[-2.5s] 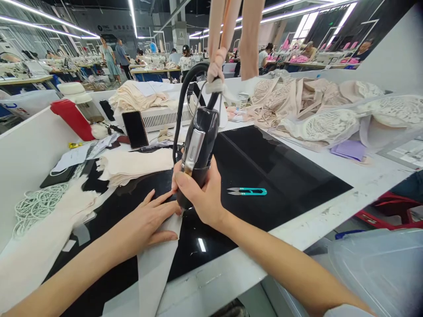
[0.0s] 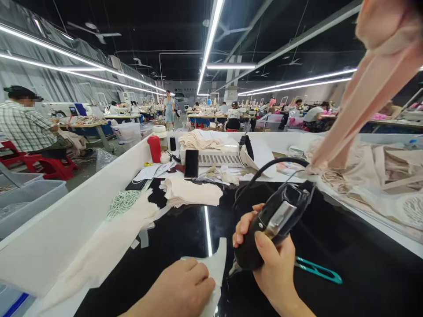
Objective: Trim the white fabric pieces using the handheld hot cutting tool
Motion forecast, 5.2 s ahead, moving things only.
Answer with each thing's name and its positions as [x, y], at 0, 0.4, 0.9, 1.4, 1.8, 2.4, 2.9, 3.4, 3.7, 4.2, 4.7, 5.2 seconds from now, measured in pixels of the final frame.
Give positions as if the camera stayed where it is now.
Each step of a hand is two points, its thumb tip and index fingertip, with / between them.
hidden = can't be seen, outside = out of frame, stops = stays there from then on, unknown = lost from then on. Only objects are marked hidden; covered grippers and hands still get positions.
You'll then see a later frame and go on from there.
black handheld hot cutting tool: [272, 225] [268, 225] [267, 226] [262, 219] [274, 221] [272, 222] [230, 200] [225, 200] [226, 201] [234, 205] [243, 205] [244, 209]
white fabric piece: [213, 275] [214, 269] [212, 281] [189, 294] [195, 301] [195, 310] [199, 306] [199, 304] [199, 306] stops
left hand: [206, 285]/[207, 293] [208, 280]/[208, 287] [202, 289]/[207, 293] [184, 253]/[199, 254] [187, 264]/[200, 265] [180, 273]/[201, 267] [180, 275]/[203, 269] [182, 274]/[200, 269] [180, 275]/[201, 269] [183, 276]/[203, 271] [184, 276]/[205, 275] [185, 279]/[205, 278]
right hand: [253, 226]/[255, 213] [248, 225]/[251, 212] [247, 225]/[251, 212] [241, 225]/[245, 208] [249, 231]/[253, 212] [251, 237]/[253, 215] [210, 212]/[218, 197] [206, 213]/[214, 197] [205, 213]/[214, 199] [213, 218]/[221, 202] [220, 218]/[227, 202] [221, 221]/[228, 205]

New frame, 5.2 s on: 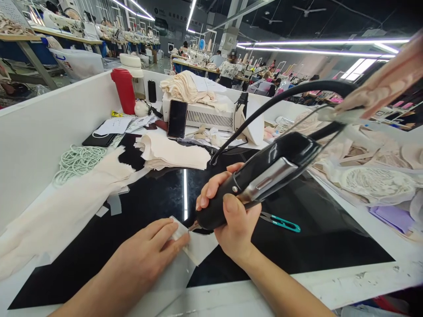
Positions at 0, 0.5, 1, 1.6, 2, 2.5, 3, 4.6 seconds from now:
black handheld hot cutting tool: [259, 178] [295, 184] [287, 184] [270, 187] [304, 196] [306, 197] [297, 197] hidden
white fabric piece: [181, 264] [191, 261] [191, 255] [191, 256] [193, 257] [191, 253] [190, 254] [197, 250]
left hand: [165, 243]/[187, 238] [177, 249]/[200, 245] [179, 258]/[199, 247] [185, 259]/[200, 248] [175, 259]/[201, 249] [191, 262]/[209, 254] [188, 263]/[211, 252] [197, 237]/[189, 243]
right hand: [224, 194]/[230, 172] [268, 204]/[268, 177] [266, 210]/[263, 178] [244, 209]/[247, 182] [284, 223]/[278, 189] [284, 226]/[277, 191] [272, 223]/[271, 192] unknown

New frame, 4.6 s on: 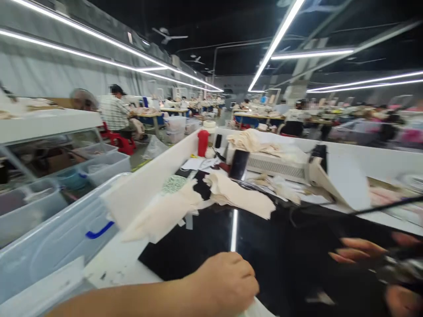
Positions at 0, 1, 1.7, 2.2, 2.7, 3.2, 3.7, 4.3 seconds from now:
white fabric piece: [256, 310] hidden [244, 234] [240, 251] [242, 204] [234, 195] [231, 193] [238, 194]

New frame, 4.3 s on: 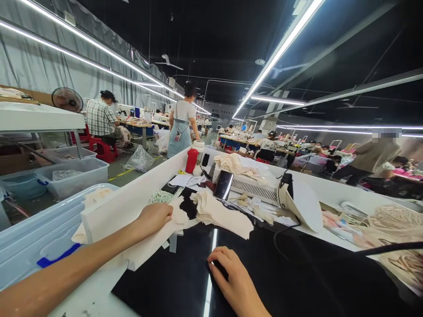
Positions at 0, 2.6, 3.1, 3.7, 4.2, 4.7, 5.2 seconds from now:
white fabric piece: [152, 236] outside [189, 304] [207, 262] [208, 256] [211, 255] [211, 253]
left hand: [172, 220]/[171, 213] outside [177, 268]/[170, 278] outside/[227, 290] outside/[225, 285] [215, 305]/[228, 283] [206, 299]/[227, 280]

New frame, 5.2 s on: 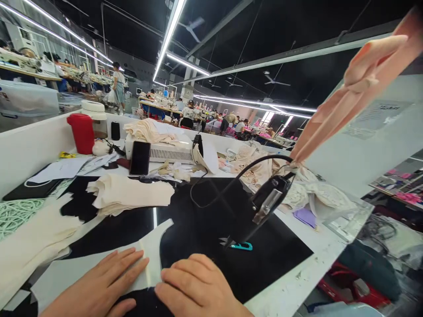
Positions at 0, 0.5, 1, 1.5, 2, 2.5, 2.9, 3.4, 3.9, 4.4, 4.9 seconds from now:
black handheld hot cutting tool: [263, 204] [255, 207] [245, 214] [228, 241] [217, 235] [211, 239] [208, 237] [200, 239] [198, 238] [197, 235] [199, 232]
white fabric piece: [112, 264] [113, 266] [111, 276] [111, 279] [110, 275] [109, 273] [109, 273] [108, 271] stops
left hand: [130, 299]/[148, 264] [133, 298]/[150, 262] [138, 306]/[150, 283] [156, 296]/[153, 306] [157, 297]/[160, 300] [157, 287]/[154, 294] [154, 303]/[166, 303] [144, 305]/[161, 300] stops
right hand: [169, 296]/[161, 292] [253, 222]/[268, 189] [222, 224]/[230, 207] [201, 271]/[208, 230] [188, 269]/[200, 233] [186, 270]/[200, 225] [187, 269]/[199, 227] [188, 267]/[199, 225] [186, 264]/[200, 225] [184, 258]/[197, 222] [184, 252]/[197, 222]

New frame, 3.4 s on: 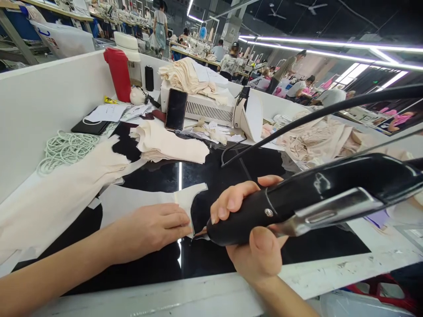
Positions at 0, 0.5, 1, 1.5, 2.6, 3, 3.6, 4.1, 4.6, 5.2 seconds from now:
black handheld hot cutting tool: [307, 201] [303, 199] [301, 195] [300, 192] [355, 189] [327, 181] [327, 181] [321, 181] [332, 185] [328, 189]
white fabric piece: [151, 203] [149, 202] [149, 202] [149, 201] [150, 221] [149, 224] [147, 221] [149, 222] [147, 221] [145, 224]
left hand: [181, 235]/[194, 235] [179, 234]/[193, 235] [180, 235]/[194, 235] [179, 234]/[194, 234] [165, 246]/[183, 265] [192, 230]/[212, 236] [202, 231]/[208, 227] [203, 231]/[209, 226] [203, 229]/[209, 225] [198, 228]/[210, 228]
right hand: [255, 227]/[266, 184] [252, 223]/[265, 184] [250, 216]/[262, 181] [247, 209]/[261, 180] [286, 204]/[292, 175] [280, 186]/[286, 179] [285, 186]/[286, 179] [281, 189]/[282, 180] [284, 190]/[287, 181] [282, 197]/[287, 182]

